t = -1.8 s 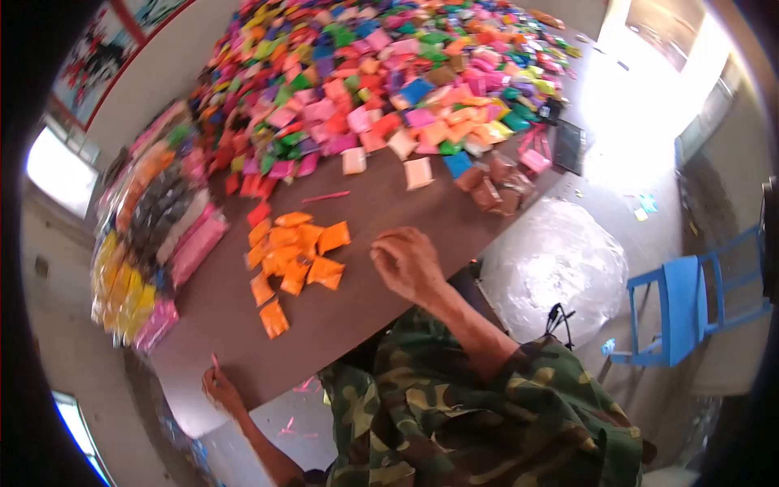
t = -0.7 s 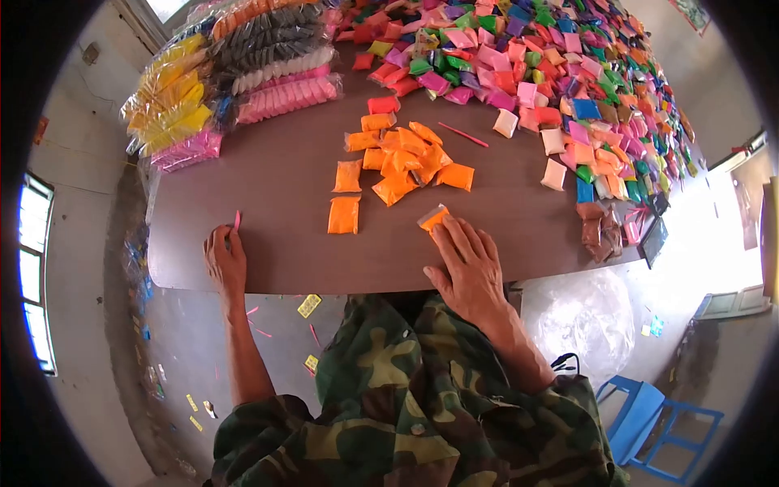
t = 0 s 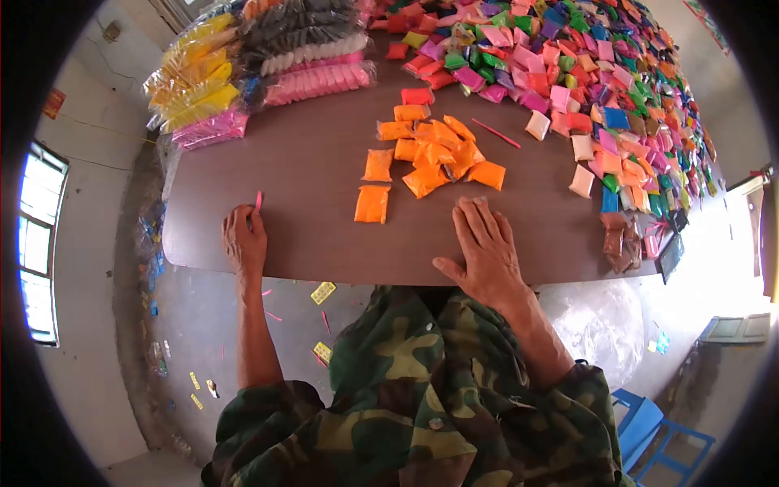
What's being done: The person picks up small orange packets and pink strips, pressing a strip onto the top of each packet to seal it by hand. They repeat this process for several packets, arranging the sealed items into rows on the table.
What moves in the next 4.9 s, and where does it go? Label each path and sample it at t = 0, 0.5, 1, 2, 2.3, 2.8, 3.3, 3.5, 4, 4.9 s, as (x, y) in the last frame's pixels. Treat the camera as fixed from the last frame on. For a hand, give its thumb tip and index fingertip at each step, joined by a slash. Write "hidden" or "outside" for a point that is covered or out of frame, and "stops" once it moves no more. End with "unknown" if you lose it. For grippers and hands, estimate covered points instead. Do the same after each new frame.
right hand: (439, 263)/(461, 212) (435, 270)/(463, 211) (444, 258)/(475, 209) (455, 249)/(486, 212) (458, 249)/(485, 212) (466, 250)/(492, 216) stops

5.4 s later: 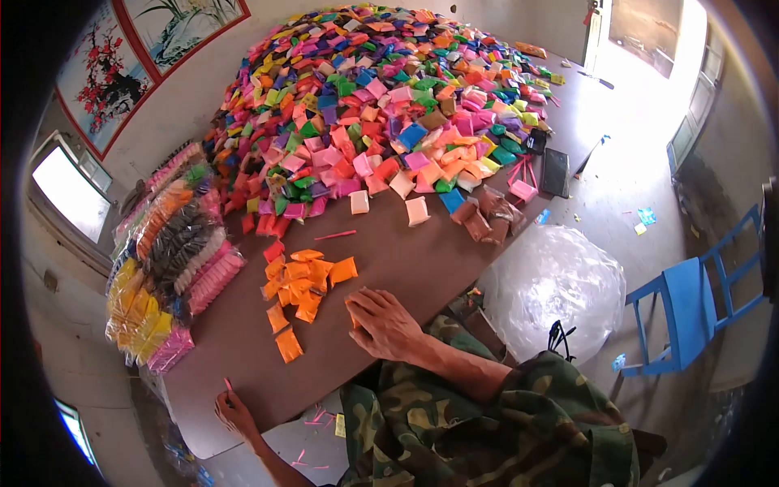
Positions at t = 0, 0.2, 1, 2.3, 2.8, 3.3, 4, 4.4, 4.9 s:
pink plastic stick: (228, 385) (228, 386) (230, 385) (302, 342) (322, 340) (343, 326) (354, 314) (353, 303) (352, 297)
left hand: (229, 393)/(226, 393) (230, 393)/(228, 393) (230, 391)/(229, 391) (298, 349)/(296, 348) (320, 346)/(316, 344) (342, 326)/(339, 327) (349, 316)/(348, 317) (352, 307)/(349, 309) (349, 300)/(345, 301)
right hand: (355, 332)/(350, 304) (356, 332)/(351, 305) (357, 328)/(356, 308) (358, 326)/(353, 309) (363, 333)/(355, 323) stops

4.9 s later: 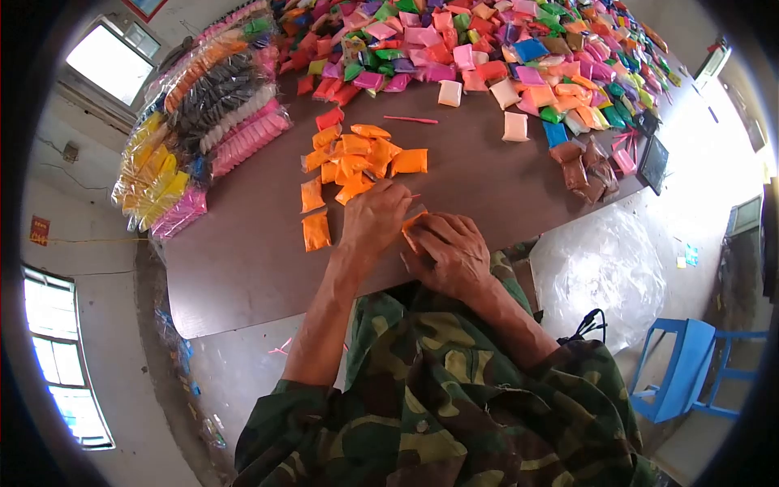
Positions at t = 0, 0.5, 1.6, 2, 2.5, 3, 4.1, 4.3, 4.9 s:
pink plastic stick: (414, 196) (408, 205) (388, 217) (386, 240) (374, 231) (382, 230) hidden hidden hidden
left hand: (409, 199)/(403, 199) (399, 206)/(397, 206) (381, 221)/(377, 221) (379, 243)/(377, 244) (368, 234)/(366, 238) (376, 236)/(372, 240) (382, 232)/(378, 235) (385, 233)/(383, 235) (395, 226)/(391, 226)

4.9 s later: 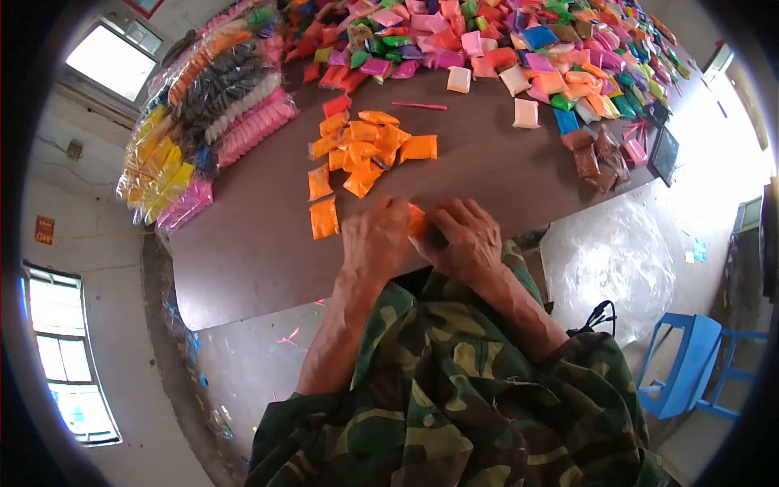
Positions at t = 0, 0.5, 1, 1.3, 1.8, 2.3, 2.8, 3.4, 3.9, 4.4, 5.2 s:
pink plastic stick: hidden (389, 208) (385, 224) (383, 218) (380, 210) (376, 220) stops
small orange packet: (416, 219) (408, 218) (407, 217) (402, 217) (403, 220) (407, 220) (400, 254) (471, 172) (478, 143) stops
left hand: (404, 213)/(400, 214) (384, 211)/(380, 212) (378, 231)/(375, 231) (396, 231)/(393, 228) (374, 216)/(370, 218) (372, 227)/(366, 226) stops
right hand: (424, 233)/(431, 219) (421, 233)/(431, 217) (429, 231)/(434, 222) (424, 223)/(415, 206) (419, 229)/(418, 208) (418, 249)/(418, 222) (417, 274)/(400, 254) (474, 153)/(471, 148) (483, 142)/(481, 117) (476, 168)/(476, 140) (469, 180)/(477, 140)

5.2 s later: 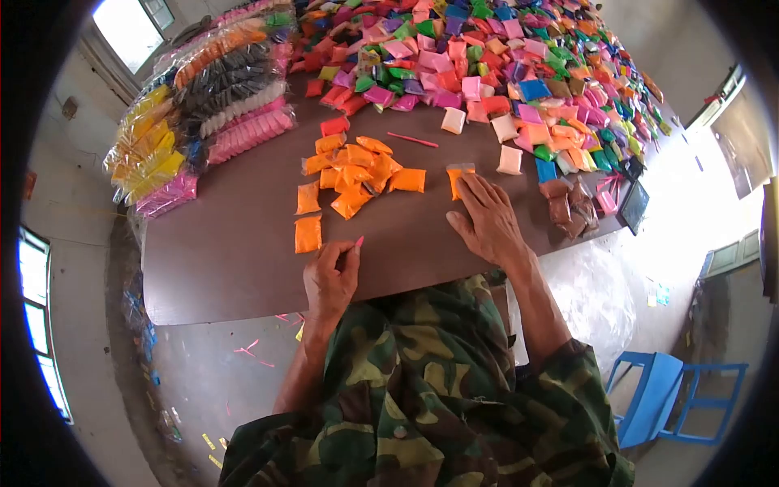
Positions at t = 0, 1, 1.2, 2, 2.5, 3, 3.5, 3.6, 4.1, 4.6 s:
pink plastic stick: (359, 242) (359, 242) (359, 242) (360, 242) (360, 243) (359, 243) (360, 241) (363, 243) (384, 241) (383, 227)
small orange packet: (408, 180) (408, 180) (408, 180) (408, 180) (408, 180) (399, 210) (397, 236) stops
left hand: (355, 248)/(351, 247) (356, 250)/(350, 248) (356, 250)/(350, 249) (357, 249)/(351, 248) (355, 249)/(350, 248) (354, 249)/(349, 248) (356, 249)/(350, 245) (357, 250)/(352, 244) (379, 250)/(377, 244) (378, 230)/(375, 229)
right hand: (451, 216)/(463, 180) (445, 224)/(460, 183) (442, 219)/(458, 175) (437, 216)/(457, 169) (447, 209)/(458, 168) (408, 226)/(405, 202) (401, 262)/(400, 236) stops

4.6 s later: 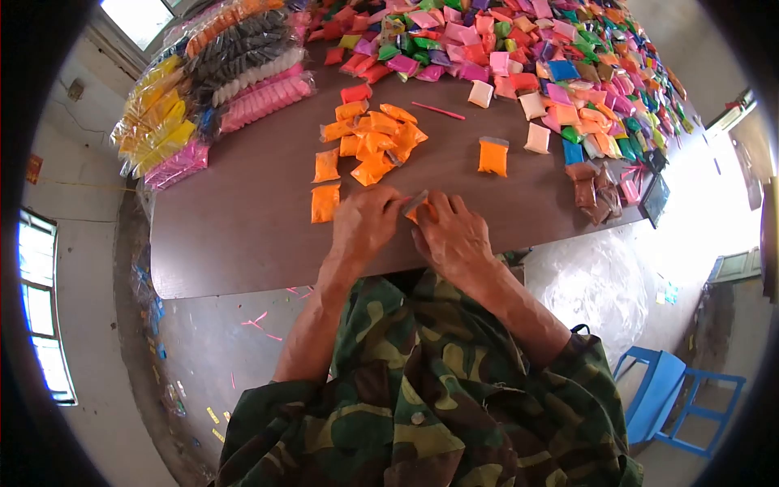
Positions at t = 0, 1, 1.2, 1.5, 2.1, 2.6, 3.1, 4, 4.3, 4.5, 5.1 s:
pink plastic stick: (407, 198) (401, 197) (405, 201) (411, 209) (431, 201) (423, 200) hidden hidden (404, 211) (399, 212) hidden
left hand: (401, 201)/(397, 200) (396, 200)/(390, 198) (403, 214)/(398, 210) (407, 214)/(401, 210) (425, 200)/(420, 197) (416, 205)/(409, 208) (410, 218)/(404, 218) (406, 222)/(400, 223) (394, 216)/(390, 214) (392, 219)/(386, 221) (402, 233)/(396, 235)
right hand: (421, 230)/(424, 214) (419, 237)/(424, 212) (420, 238)/(425, 210) (424, 246)/(433, 224) (425, 239)/(432, 222) (426, 243)/(434, 222) (437, 236)/(435, 222) (426, 232)/(429, 226) (425, 231)/(430, 225) (425, 230)/(427, 223) (428, 226)/(430, 220)

